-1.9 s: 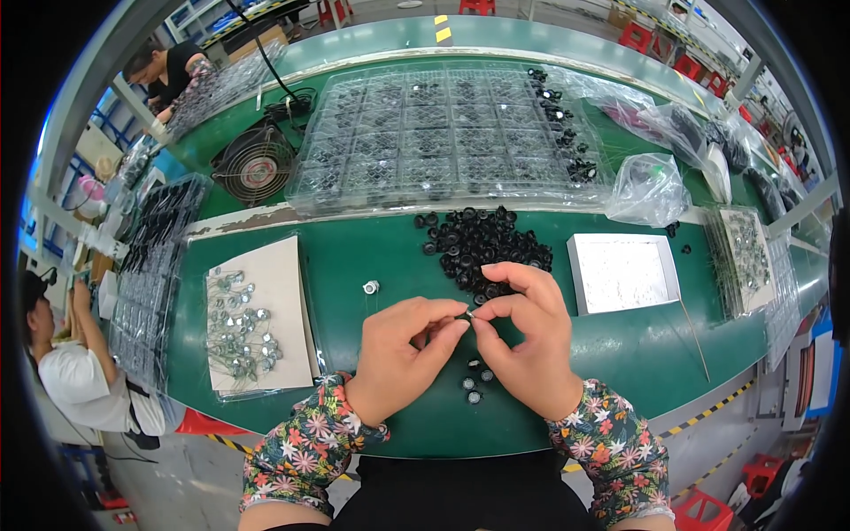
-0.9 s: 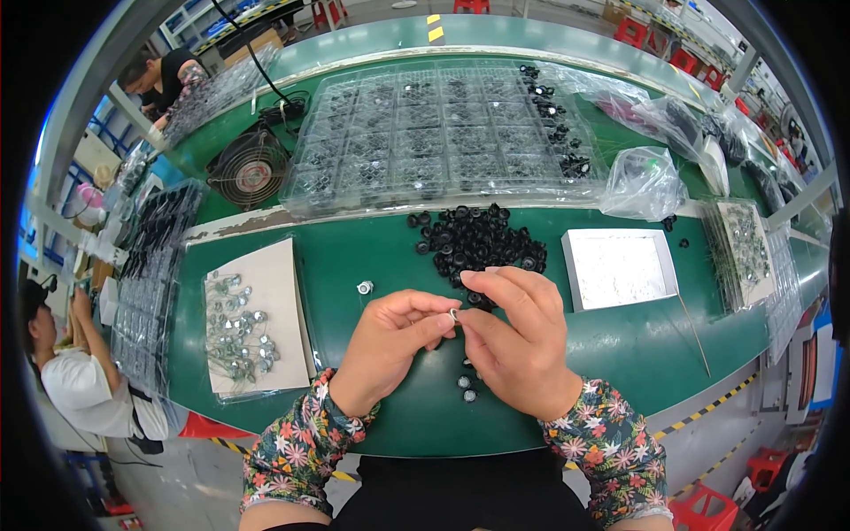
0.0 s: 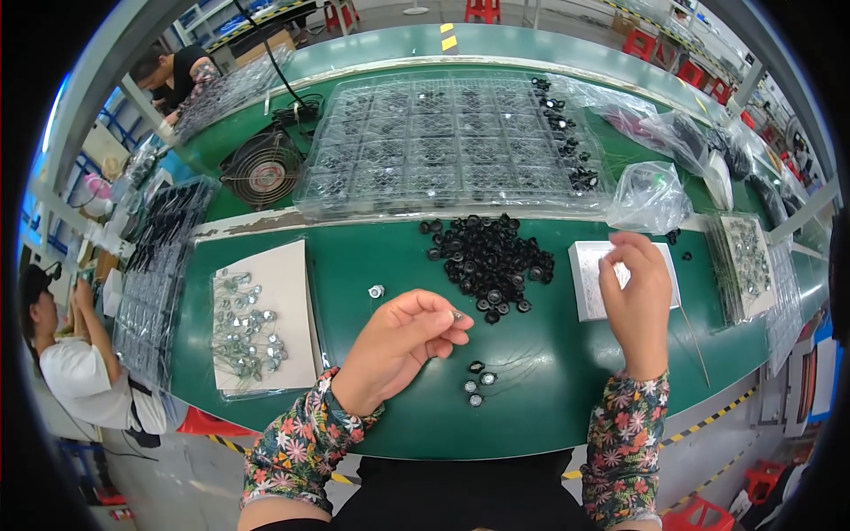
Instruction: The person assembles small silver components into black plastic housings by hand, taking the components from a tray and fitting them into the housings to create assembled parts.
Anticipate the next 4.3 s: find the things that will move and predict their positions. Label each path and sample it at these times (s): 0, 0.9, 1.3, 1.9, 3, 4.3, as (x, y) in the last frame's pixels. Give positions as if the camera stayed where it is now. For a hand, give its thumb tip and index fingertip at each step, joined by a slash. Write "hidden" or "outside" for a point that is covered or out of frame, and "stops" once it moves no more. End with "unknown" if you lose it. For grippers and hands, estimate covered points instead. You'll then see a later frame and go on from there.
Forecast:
small silver component with wire leads: (457, 316) (465, 319) (464, 315) (475, 312) (488, 318) (470, 325)
left hand: (444, 315)/(458, 312) (459, 322)/(467, 318) (453, 315)/(464, 313) (455, 322)/(478, 310) (474, 332)/(481, 308) (452, 325)/(469, 307)
right hand: (609, 266)/(615, 264) (474, 332)/(482, 316) (473, 329)/(479, 310) (484, 317)/(491, 304) (498, 326)/(504, 308) (487, 334)/(486, 315)

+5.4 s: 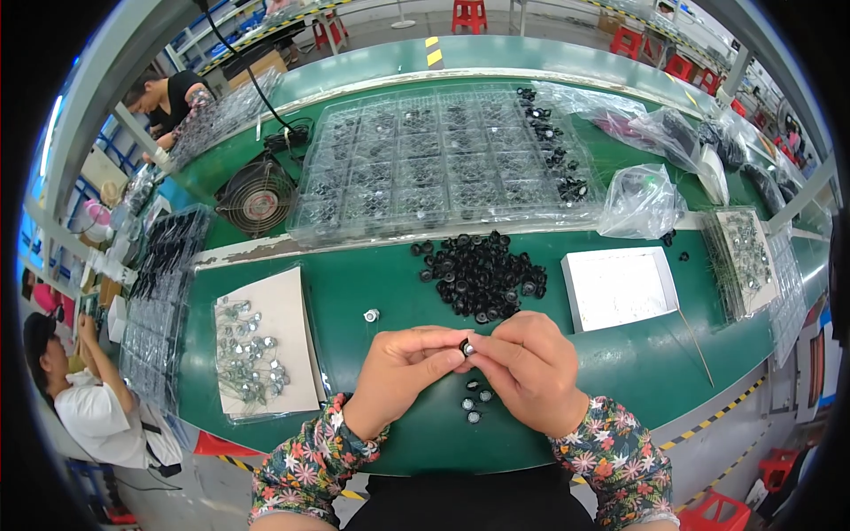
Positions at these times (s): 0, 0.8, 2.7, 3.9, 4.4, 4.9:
small silver component with wire leads: (469, 349) (465, 345) (443, 325) (453, 332) (443, 321) (440, 321)
round black plastic housing: (465, 346) (463, 343) (441, 325) (451, 332) (443, 321) (440, 321)
left hand: (460, 355)/(476, 336) (458, 352)/(472, 332) (446, 329)/(453, 314) (456, 343)/(468, 312) (446, 337)/(452, 306) (443, 334)/(448, 303)
right hand: (482, 357)/(481, 342) (479, 352)/(481, 338) (459, 329)/(465, 323) (473, 332)/(476, 328) (466, 328)/(466, 318) (469, 329)/(468, 326)

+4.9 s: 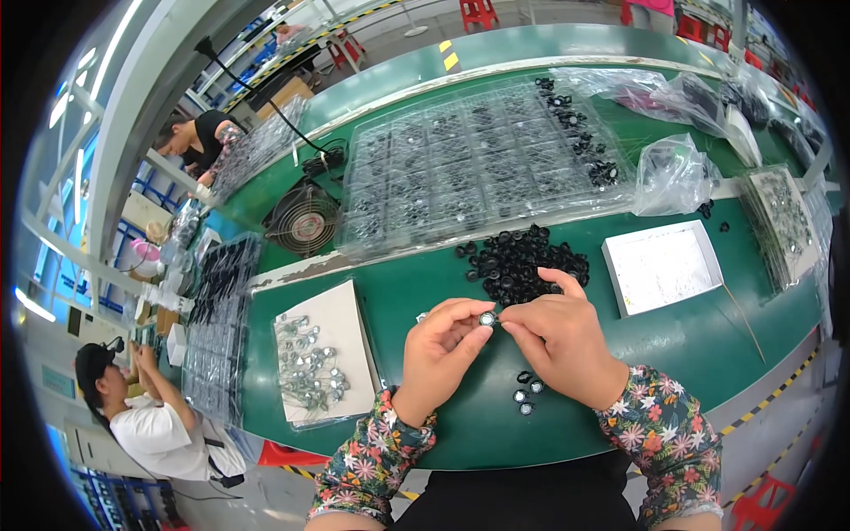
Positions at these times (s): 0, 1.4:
small silver component with wire leads: (487, 320) (526, 367)
round black plastic housing: (487, 320) (526, 367)
left hand: (492, 332)/(494, 302) (533, 390)/(537, 363)
right hand: (516, 325)/(514, 322) (575, 355)/(567, 347)

